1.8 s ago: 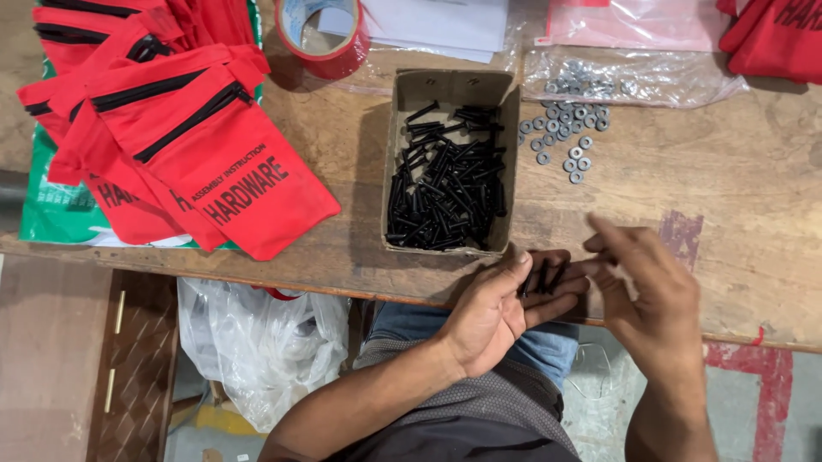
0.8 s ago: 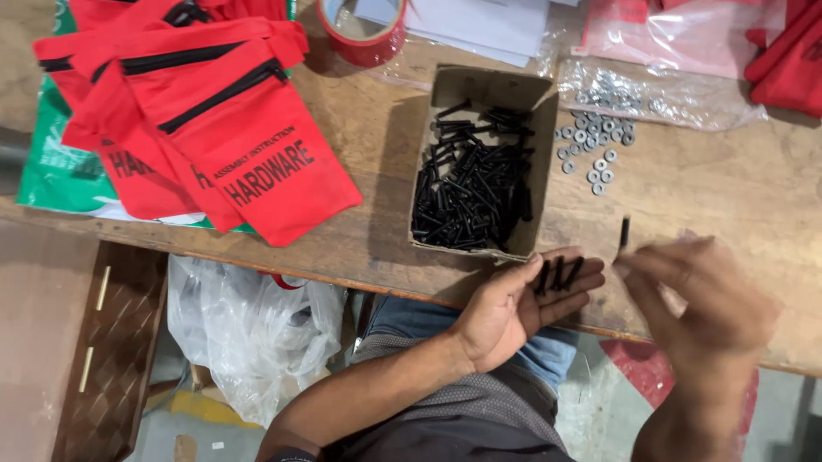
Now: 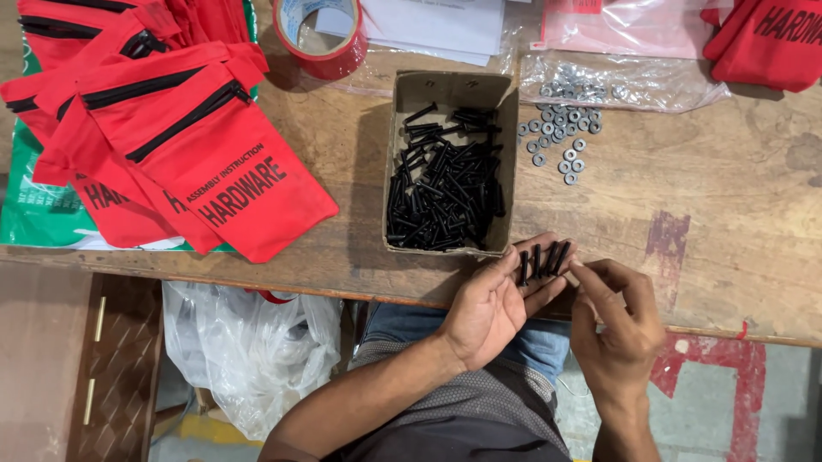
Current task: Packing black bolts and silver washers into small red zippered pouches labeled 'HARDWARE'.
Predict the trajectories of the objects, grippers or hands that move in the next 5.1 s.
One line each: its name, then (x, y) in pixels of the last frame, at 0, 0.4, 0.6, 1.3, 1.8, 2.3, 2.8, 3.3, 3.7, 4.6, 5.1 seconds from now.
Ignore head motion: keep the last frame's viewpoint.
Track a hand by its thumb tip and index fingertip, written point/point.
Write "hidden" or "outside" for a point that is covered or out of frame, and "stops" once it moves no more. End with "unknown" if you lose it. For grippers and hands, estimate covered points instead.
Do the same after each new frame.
red zippered HARDWARE pouch: (216, 157) (216, 157) (216, 157) (216, 157) (216, 157) (216, 157) (208, 153) (267, 165) (266, 194) (343, 164) hidden
bunch of black bolts: (543, 262) (540, 262) (541, 260) (550, 275) (540, 306) (571, 286) (570, 286) (583, 246) (288, 200) hidden hidden
left hand: (511, 248)/(554, 237) (510, 247)/(553, 237) (508, 247)/(553, 238) (548, 283)/(561, 245) (530, 315)/(528, 223) (397, 261)/(406, 227) (178, 128)/(170, 123) (265, 216)/(267, 194) (303, 245)/(304, 224) (291, 231)/(267, 246) (375, 235)/(356, 235)
right hand: (587, 289)/(580, 263) (580, 294)/(558, 261) (573, 298)/(546, 264) (570, 291)/(574, 254) (559, 322)/(543, 294) (582, 292)/(578, 283) (593, 292)/(591, 282) (608, 268)/(603, 251) (320, 208)/(285, 178) (410, 174)/(421, 106) unknown

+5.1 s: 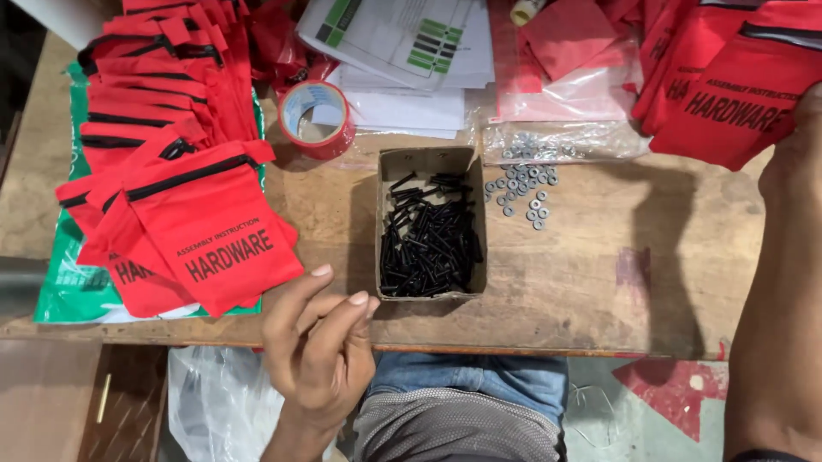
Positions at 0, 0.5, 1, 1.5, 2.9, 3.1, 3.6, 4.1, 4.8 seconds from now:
bunch of black bolts: hidden hidden hidden (447, 229) (513, 328) (510, 328) (499, 319) (490, 323) (492, 327)
left hand: (365, 294)/(349, 295) (358, 310)/(375, 290) (346, 329)/(357, 314) (370, 333)/(380, 319) (481, 289)/(529, 287) (477, 288)/(531, 281) (461, 289)/(518, 280) (452, 293)/(510, 283) (457, 297)/(514, 285)

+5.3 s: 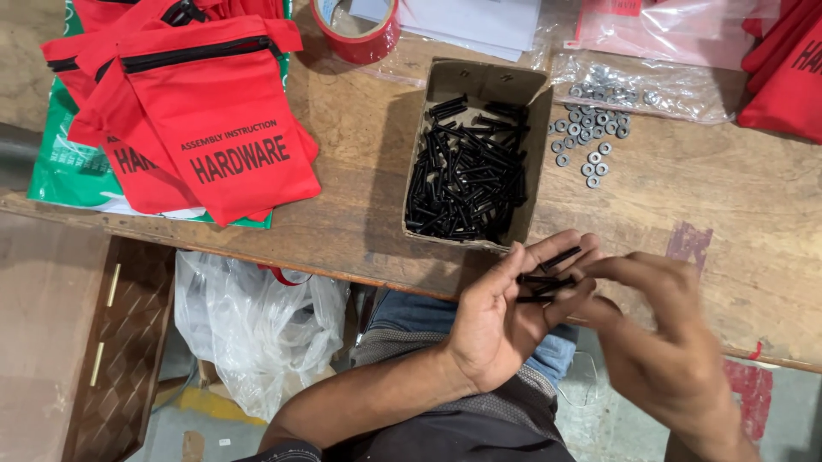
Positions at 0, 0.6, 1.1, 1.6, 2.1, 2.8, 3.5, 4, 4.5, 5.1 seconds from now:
red zippered HARDWARE pouch: (225, 123) (225, 123) (225, 123) (225, 123) (225, 123) (228, 118) (728, 284) (754, 312) (773, 303) (753, 298)
bunch of black bolts: (545, 280) (548, 291) (549, 289) (533, 301) (577, 308) (651, 278) (813, 375) (731, 317) (737, 309) hidden
left hand: (511, 240)/(577, 235) (524, 250)/(575, 241) (521, 247)/(577, 242) (518, 249)/(574, 239) (513, 257)/(561, 254) (186, 80)/(186, 60) (611, 279)/(644, 272) (681, 332)/(692, 317) (687, 340)/(703, 324) (667, 331)/(686, 329)
right hand: (599, 319)/(564, 306) (600, 291)/(568, 255) (584, 294)/(572, 266) (541, 322)/(542, 283) (608, 302)/(601, 291) (650, 283)/(650, 281) (811, 383)/(809, 370) (779, 349)/(756, 294) (739, 353)/(742, 313) (741, 353)/(717, 277)

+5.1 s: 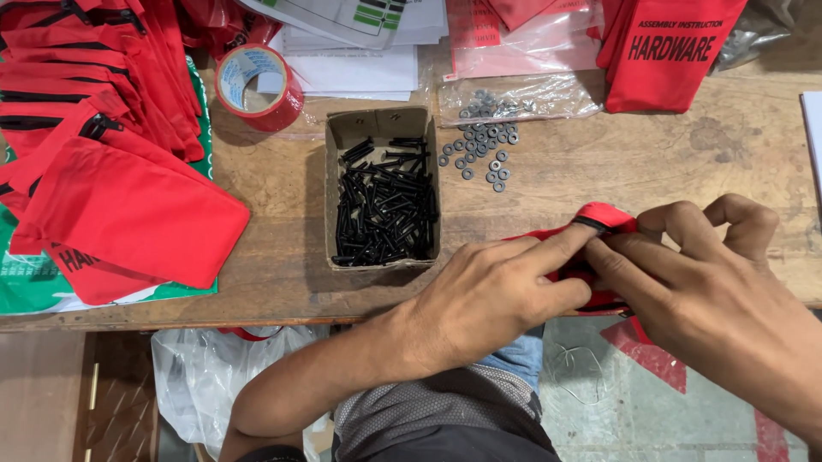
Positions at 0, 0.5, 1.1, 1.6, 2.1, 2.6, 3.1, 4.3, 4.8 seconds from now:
red zippered HARDWARE pouch: (588, 254) (595, 253) (688, 59) (535, 124) stops
bunch of black bolts: hidden hidden hidden hidden hidden (399, 180) (388, 186) (382, 177) (373, 187)
left hand: (555, 301)/(567, 295) (567, 295)/(579, 267) (508, 296)/(544, 284) (407, 306)/(417, 290) (409, 336)/(414, 320) (394, 298)/(391, 274) (388, 201)/(368, 153) (371, 189)/(381, 157) (372, 192)/(380, 162)
right hand: (641, 307)/(597, 245) (603, 307)/(663, 222) (754, 60)/(765, 41) unknown

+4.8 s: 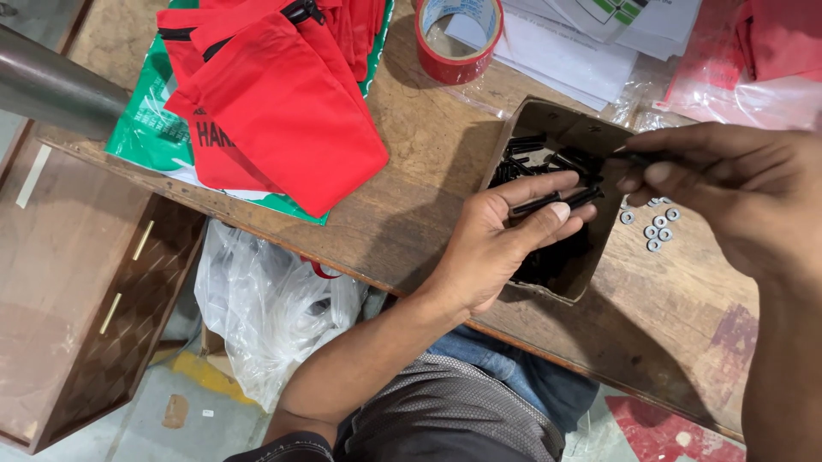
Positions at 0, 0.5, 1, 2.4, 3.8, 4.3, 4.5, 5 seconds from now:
bunch of black bolts: (559, 201) (569, 189) (559, 190) (548, 182) (564, 198) (551, 206) (563, 197) (549, 201)
left hand: (562, 209)/(576, 177) (535, 180)/(563, 168) (517, 173)/(551, 164) (506, 169)/(545, 151) (554, 194)/(573, 168) (533, 173)/(572, 172) (544, 188)/(578, 173) (537, 189)/(549, 152)
right hand: (658, 169)/(641, 140) (663, 188)/(638, 165) (632, 199)/(612, 159) (623, 197)/(569, 154) (593, 212)/(592, 189) (568, 213)/(562, 187) (565, 215)/(557, 170) (565, 220)/(550, 178)

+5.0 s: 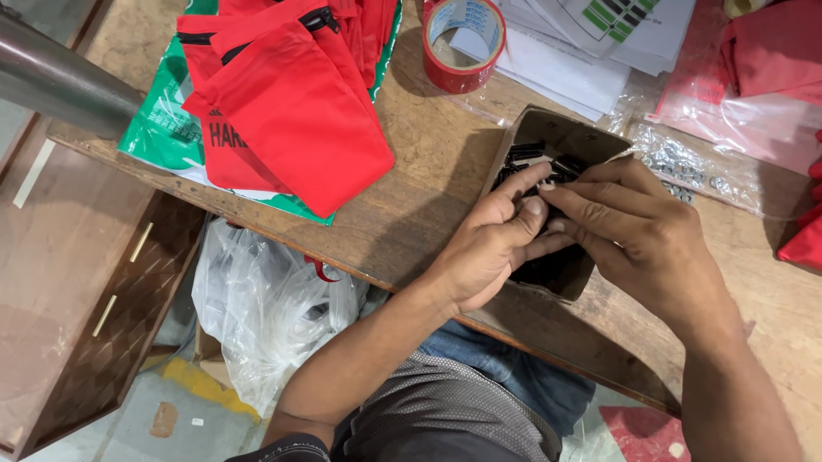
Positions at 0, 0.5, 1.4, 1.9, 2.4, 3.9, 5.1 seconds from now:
red zippered HARDWARE pouch: (303, 118) (303, 118) (303, 118) (303, 118) (303, 118) (303, 118) (619, 279)
bunch of black bolts: (550, 212) (556, 220) (577, 218) (556, 231) (545, 225) outside (707, 372)
left hand: (538, 199)/(549, 166) (543, 209)/(570, 190) (530, 233)/(534, 198) (523, 233)/(532, 219) (529, 233)/(523, 208) outside (656, 340)/(655, 325)
right hand: (565, 230)/(552, 189) (571, 224)/(562, 195) (604, 230)/(592, 200) (575, 245)/(566, 211) (574, 238)/(568, 208) outside (737, 392)/(733, 371)

